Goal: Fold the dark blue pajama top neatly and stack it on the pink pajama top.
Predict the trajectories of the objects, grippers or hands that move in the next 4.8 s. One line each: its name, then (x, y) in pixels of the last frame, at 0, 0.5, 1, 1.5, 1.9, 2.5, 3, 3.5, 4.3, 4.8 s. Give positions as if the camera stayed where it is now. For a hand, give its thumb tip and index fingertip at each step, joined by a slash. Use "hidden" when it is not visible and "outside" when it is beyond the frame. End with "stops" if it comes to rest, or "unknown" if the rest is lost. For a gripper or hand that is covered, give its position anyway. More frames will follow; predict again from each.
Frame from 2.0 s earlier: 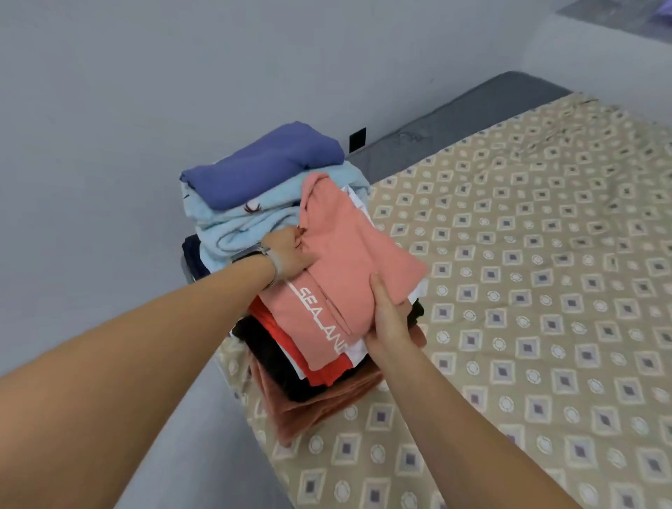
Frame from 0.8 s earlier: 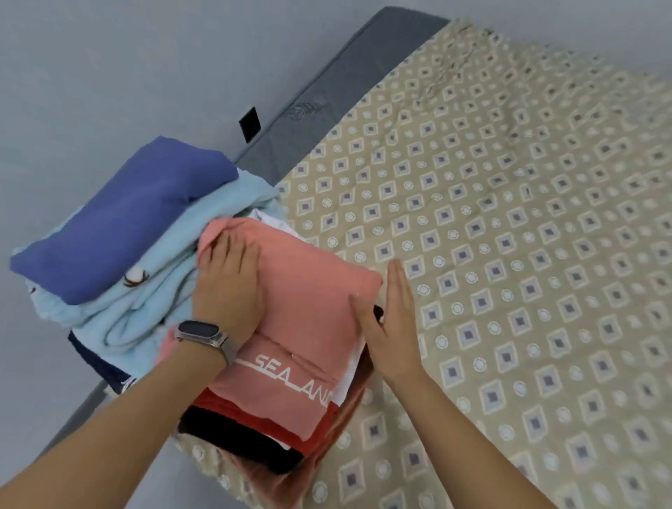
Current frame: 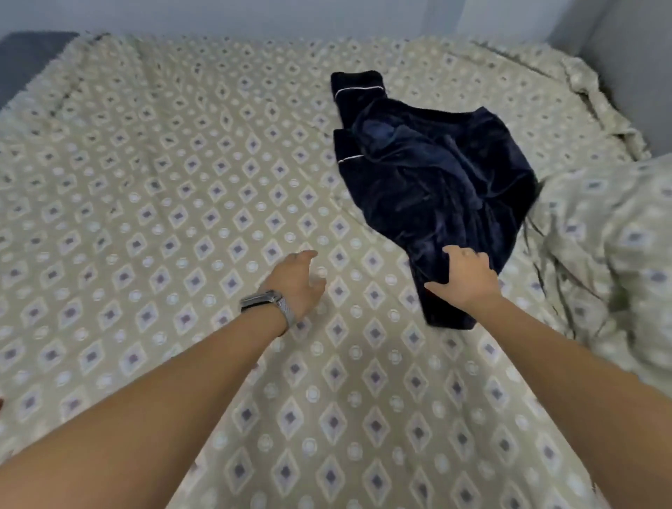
dark blue velvet pajama top: (441, 189) (451, 199) (459, 215) (453, 314) (431, 442) hidden hidden hidden hidden hidden
left hand: (324, 274)/(315, 245) (366, 290)/(359, 268) (418, 337)/(410, 313) (402, 413)/(409, 431) outside unknown
right hand: (424, 283)/(447, 248) (487, 306)/(491, 295) (504, 330)/(505, 315) (412, 476)/(415, 477) outside/(371, 480) unknown

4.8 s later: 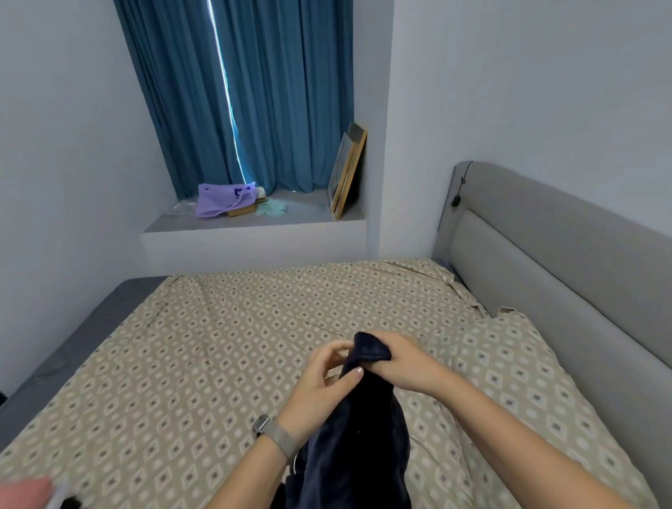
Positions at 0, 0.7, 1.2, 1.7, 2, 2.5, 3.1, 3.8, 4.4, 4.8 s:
dark blue velvet pajama top: (355, 441) (358, 370) (352, 321) (348, 368) (354, 305) (350, 313) (344, 425) (351, 423) (353, 418) (349, 396)
left hand: (364, 373)/(362, 351) (283, 310)/(284, 310) (289, 280)/(282, 289) (285, 356)/(285, 354) (292, 266)/(293, 253) (271, 344)/(271, 349) outside (397, 493)/(391, 482) (419, 479)/(409, 471) (377, 438)/(373, 436)
right hand: (363, 363)/(357, 361) (431, 306)/(436, 303) (433, 254)/(429, 251) (415, 310)/(408, 308) (415, 230)/(408, 224) (413, 323)/(411, 318) outside (426, 432)/(434, 422) (417, 371)/(421, 371) (404, 327)/(400, 322)

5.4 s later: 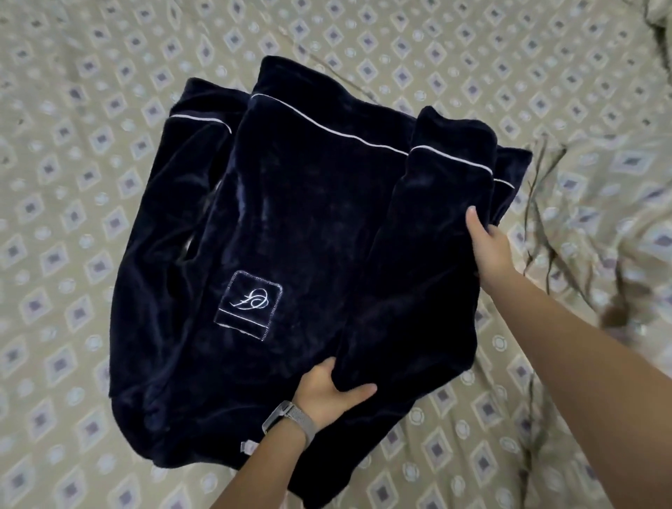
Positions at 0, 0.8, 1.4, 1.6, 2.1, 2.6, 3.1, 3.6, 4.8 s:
dark blue velvet pajama top: (310, 268) (315, 283) (325, 291) (340, 310) (345, 368) (335, 362) (343, 337) (355, 352) (354, 351)
left hand: (376, 384)/(346, 361) (183, 380)/(134, 380) (202, 444)/(192, 435) (221, 482)/(211, 472) outside (143, 460)/(132, 419) (226, 474)/(224, 427) (260, 461)/(264, 411) (235, 431)/(224, 431)
right hand: (464, 204)/(456, 228) (391, 396)/(402, 417) (391, 435)/(398, 430) (427, 457)/(439, 445) (436, 503)/(482, 501) (192, 350)/(205, 329) (221, 301)/(208, 255) (295, 199)/(301, 217) (415, 313)/(443, 291)

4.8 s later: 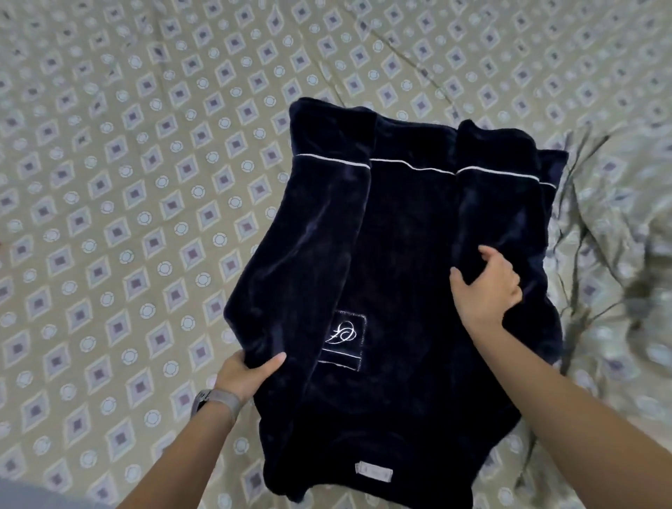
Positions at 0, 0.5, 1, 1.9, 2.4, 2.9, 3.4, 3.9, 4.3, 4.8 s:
dark blue velvet pajama top: (394, 299) (396, 309) (395, 308) (404, 278) (404, 273) (403, 270) (399, 267) (406, 255) (352, 234) (324, 246)
left hand: (285, 352)/(274, 352) (298, 366)/(287, 360) (292, 393)/(273, 384) (295, 339)/(296, 336) (349, 351)/(371, 333) (402, 373)/(411, 329) (406, 371)/(427, 332) (452, 308)/(434, 295) (251, 295)/(278, 296) (278, 286)/(232, 277)
right hand: (454, 271)/(482, 253) (468, 389)/(485, 397) (465, 393)/(516, 394) (490, 388)/(484, 382) (513, 346)/(555, 352) (505, 353)/(542, 366) (496, 363)/(521, 367) (476, 306)/(503, 274) (227, 290)/(237, 286) (388, 291)/(398, 235)

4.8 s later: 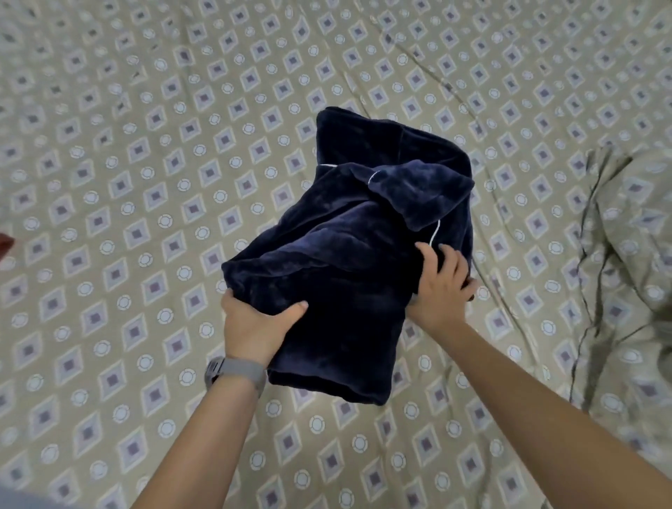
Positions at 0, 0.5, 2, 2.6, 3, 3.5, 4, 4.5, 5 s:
dark blue velvet pajama top: (349, 257) (357, 255) (358, 248) (343, 257) (353, 246) (355, 245) (358, 254) (355, 255) (349, 272)
left hand: (306, 297)/(255, 286) (307, 332)/(292, 307) (342, 305)/(332, 330) (280, 308)/(238, 300) (365, 316)/(313, 271) (306, 214)/(257, 208) (326, 212)/(313, 221) (326, 184)/(330, 185) (285, 229)/(267, 237)
right hand: (409, 303)/(422, 248) (466, 225)/(436, 201) (409, 110)/(394, 123) (318, 153)/(318, 121) (339, 203)/(331, 153) (410, 195)/(445, 197) (405, 202)/(409, 204) (414, 147)/(409, 154) (433, 261)/(428, 235)

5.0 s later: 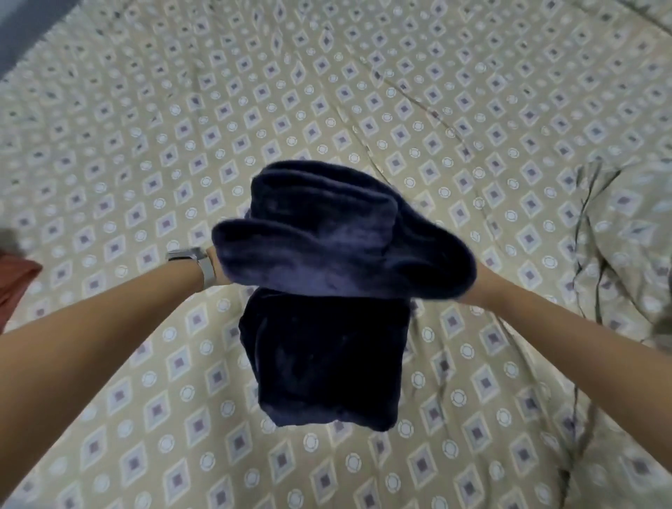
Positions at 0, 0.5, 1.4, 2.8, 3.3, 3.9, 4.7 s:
dark blue velvet pajama top: (334, 289) (333, 343) (326, 352) (320, 365) (321, 370) (319, 351) (326, 354)
left hand: (274, 250)/(259, 258) (315, 319)/(283, 278) (263, 379)/(255, 379) (280, 416)/(271, 404) (280, 428)/(265, 409) (283, 345)/(274, 309) (270, 336)/(247, 343)
right hand: (415, 277)/(408, 252) (361, 364)/(349, 326) (310, 408)/(327, 391) (307, 456)/(345, 437) (297, 429)/(294, 325) (315, 355)/(338, 308) (369, 336)/(372, 335)

